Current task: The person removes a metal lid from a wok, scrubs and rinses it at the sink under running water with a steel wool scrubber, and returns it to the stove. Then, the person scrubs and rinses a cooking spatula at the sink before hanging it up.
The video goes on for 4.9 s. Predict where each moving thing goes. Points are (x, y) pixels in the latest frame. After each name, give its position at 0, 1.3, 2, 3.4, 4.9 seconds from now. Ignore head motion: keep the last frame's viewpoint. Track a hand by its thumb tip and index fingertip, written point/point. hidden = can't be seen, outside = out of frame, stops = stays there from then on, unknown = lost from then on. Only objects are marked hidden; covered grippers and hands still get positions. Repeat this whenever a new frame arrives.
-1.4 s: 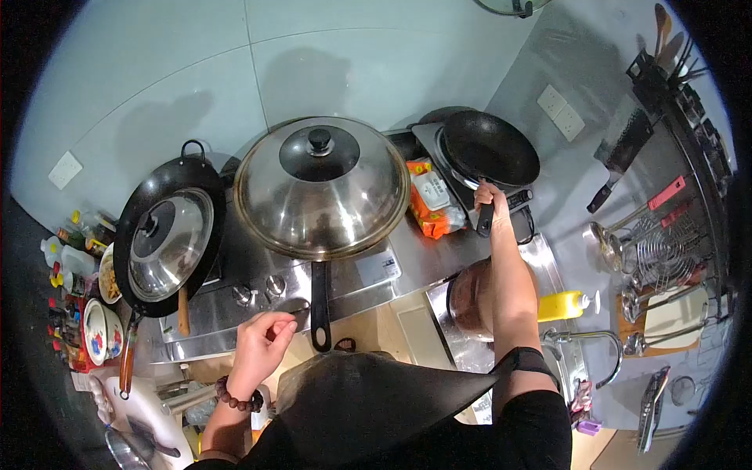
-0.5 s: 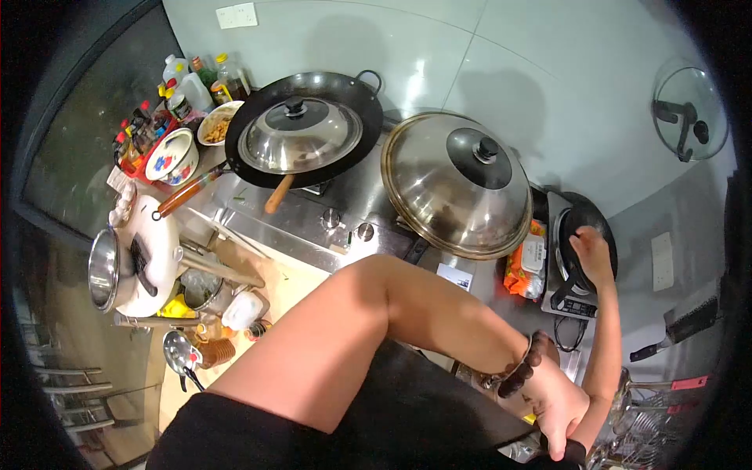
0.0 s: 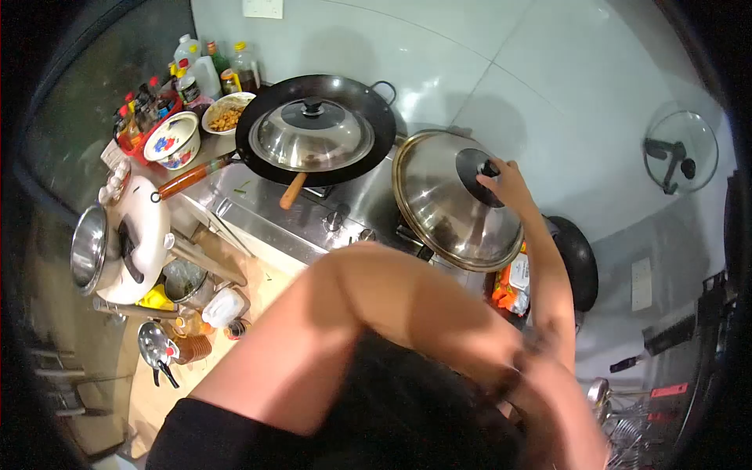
large steel wok lid: (463, 197) (615, 278) outside outside outside
left hand: outside/(601, 461) (299, 122)/(302, 103) outside/(510, 460) outside (533, 461)/(549, 463)
right hand: (479, 179)/(493, 158) (644, 281)/(637, 279) outside outside outside

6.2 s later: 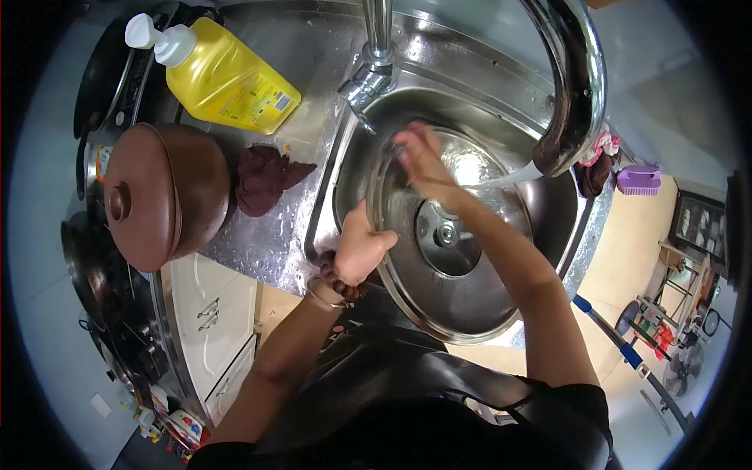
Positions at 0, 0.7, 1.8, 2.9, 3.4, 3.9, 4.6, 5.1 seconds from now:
large steel wok lid: (450, 233) (456, 246) (453, 246) (445, 243) (513, 206) (532, 212) (546, 205) (578, 244)
steel wool scrubber: (399, 159) (408, 127) (399, 227) (397, 203) (514, 156) (441, 142) (460, 168) (497, 161)
left hand: (387, 231)/(389, 207) (384, 187)/(392, 179) (380, 195)/(390, 175) (381, 235)/(375, 206) (429, 239)/(420, 203) (434, 149)/(445, 124) (420, 176)/(419, 167) (461, 170)/(485, 121)
right hand: (406, 162)/(400, 146) (410, 137)/(421, 122) (398, 225)/(403, 206) (409, 203)/(416, 181) (522, 140)/(545, 119) (459, 170)/(459, 134) (490, 154)/(491, 145) (498, 158)/(519, 128)

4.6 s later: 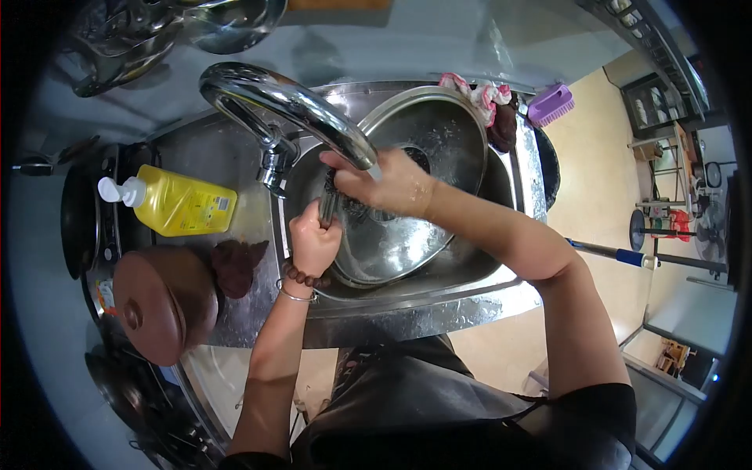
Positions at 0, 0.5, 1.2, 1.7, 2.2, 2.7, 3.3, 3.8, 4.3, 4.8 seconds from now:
large steel wok lid: (407, 186) (402, 198) (414, 195) (389, 190) (389, 198) (389, 206) (384, 204) (387, 197) (395, 192) (404, 199)
steel wool scrubber: (343, 195) (361, 176) hidden hidden hidden (353, 232) (328, 230) (310, 228) (334, 231) (354, 234)
left hand: (333, 214)/(329, 208) (349, 195)/(346, 151) (344, 225)/(339, 200) (330, 220)/(316, 193) (336, 238)/(327, 216) (338, 236)/(330, 211) (343, 238)/(331, 211) (340, 244)/(335, 217) (337, 242)/(334, 218) (355, 246)/(346, 223)
right hand: (360, 173)/(357, 166) (362, 173)/(364, 143) (412, 120)/(410, 108) (416, 98)/(414, 94) (380, 157)/(374, 153) (359, 195)/(346, 191) (373, 122)/(375, 117) (314, 211)/(317, 209) (319, 196)/(323, 185) (375, 182)/(382, 170)

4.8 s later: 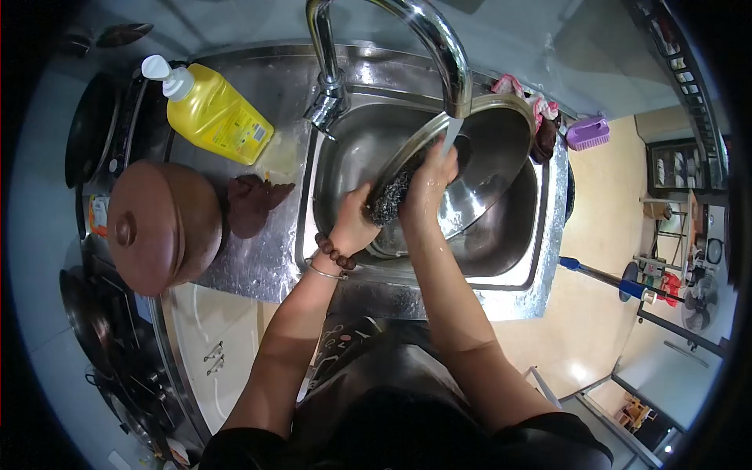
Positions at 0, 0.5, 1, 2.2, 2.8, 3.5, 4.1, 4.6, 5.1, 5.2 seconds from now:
steel wool scrubber: (392, 196) (407, 186) (404, 169) (475, 115) (422, 164) (410, 166) (441, 135) (467, 114) (492, 95) (484, 98)
left hand: (392, 207)/(389, 182) (399, 197)/(402, 166) (383, 203)/(390, 164) (398, 181)/(405, 147) (389, 189)/(399, 152) (394, 190)/(392, 163) (385, 204)/(391, 175) (374, 211)/(378, 183) (404, 146)/(419, 109) (405, 144)/(422, 110)
right hand: (429, 149)/(434, 142) (388, 189)/(414, 171) (384, 163)/(421, 152) (456, 108)/(491, 89) (418, 142)/(452, 137) (401, 153)/(444, 135) (418, 133)/(461, 123) (506, 81)/(524, 111) (470, 87)/(516, 87) (463, 91)/(508, 86)

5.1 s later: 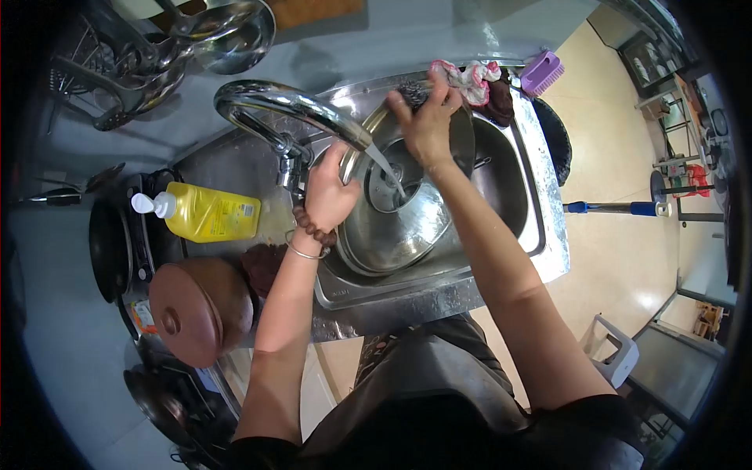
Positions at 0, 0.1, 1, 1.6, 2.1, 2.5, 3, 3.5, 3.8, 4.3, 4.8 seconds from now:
large steel wok lid: (404, 179) (407, 178) (434, 171) (418, 177) (420, 172) (421, 172) (415, 179) (410, 180) (411, 174) (391, 186) (409, 176)
steel wool scrubber: (414, 95) (405, 102) (415, 171) hidden hidden hidden hidden hidden hidden (423, 123) (439, 142)
left hand: (354, 180)/(352, 144) (354, 178)/(355, 143) (388, 208)/(375, 181) (366, 221)/(359, 189) (368, 218)/(363, 188) (369, 215)/(363, 190) (365, 221)/(356, 193) (357, 205)/(353, 165) (361, 216)/(349, 190) (355, 186)/(343, 147) (362, 182)/(364, 149)
right hand: (390, 99)/(433, 75) (384, 107)/(422, 80) (383, 201)/(391, 193) (400, 145)/(403, 144) (394, 169)/(391, 146) (389, 181)/(383, 158) (458, 88)/(459, 85) (418, 109)/(415, 101) (381, 154)/(374, 146) (422, 97)/(421, 94) (424, 109)/(423, 109)

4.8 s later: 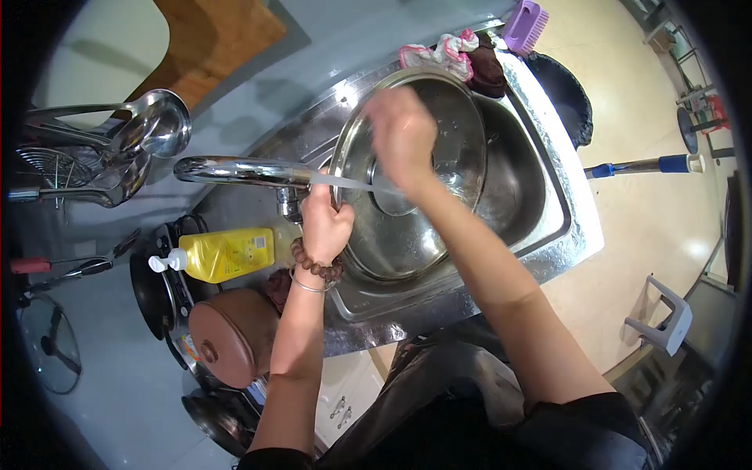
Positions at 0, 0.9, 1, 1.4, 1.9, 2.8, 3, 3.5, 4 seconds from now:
steel wool scrubber: (422, 136) (458, 152) (433, 134) (397, 247) (407, 213) (187, 268) (240, 265) (299, 222) (346, 189)
left hand: (342, 202)/(336, 169) (336, 222)/(324, 196) (337, 221)/(326, 196) (331, 209)/(321, 195) (194, 290)/(181, 284) (167, 295)/(154, 255) (176, 309)/(163, 274) (321, 143)/(311, 131) (315, 189)/(307, 174)
right hand: (381, 112)/(380, 112) (464, 126)/(471, 131) (449, 119)/(462, 125) (393, 238)/(396, 222) (421, 195)/(410, 196) (188, 267)/(182, 237) (242, 252)/(251, 217) (357, 135)/(390, 120) (349, 171)/(369, 157)

